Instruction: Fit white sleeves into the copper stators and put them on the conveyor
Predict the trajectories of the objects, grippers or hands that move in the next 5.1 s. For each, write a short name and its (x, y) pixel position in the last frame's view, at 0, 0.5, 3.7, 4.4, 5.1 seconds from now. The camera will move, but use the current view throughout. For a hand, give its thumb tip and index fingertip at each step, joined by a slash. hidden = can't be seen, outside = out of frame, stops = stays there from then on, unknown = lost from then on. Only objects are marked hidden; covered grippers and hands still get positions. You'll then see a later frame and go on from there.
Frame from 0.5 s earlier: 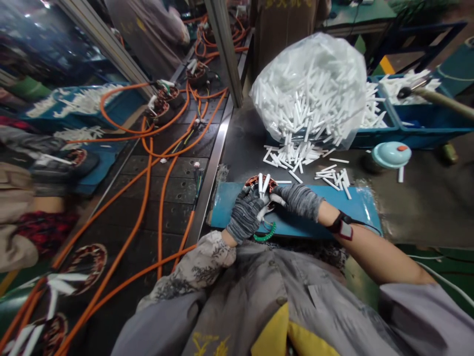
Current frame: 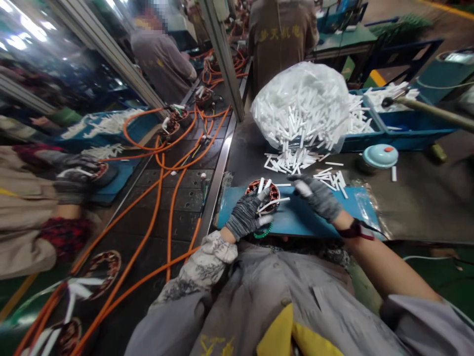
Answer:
copper stator with orange cable: (262, 197) (214, 204) (115, 252) stops
left hand: (269, 212)/(270, 188) (217, 209)/(216, 194) unknown
right hand: (293, 181)/(286, 185) (307, 223)/(302, 217) unknown

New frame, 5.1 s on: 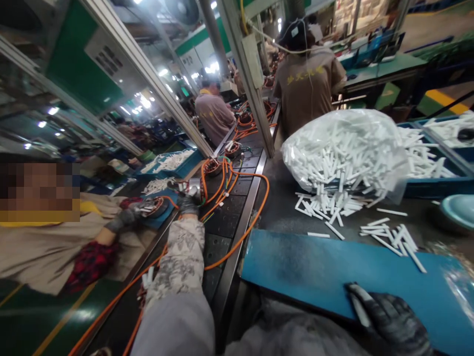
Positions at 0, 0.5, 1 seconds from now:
copper stator with orange cable: hidden (255, 245) (282, 258)
right hand: (365, 302)/(355, 283) (359, 295)/(350, 284) (342, 272)/(333, 261)

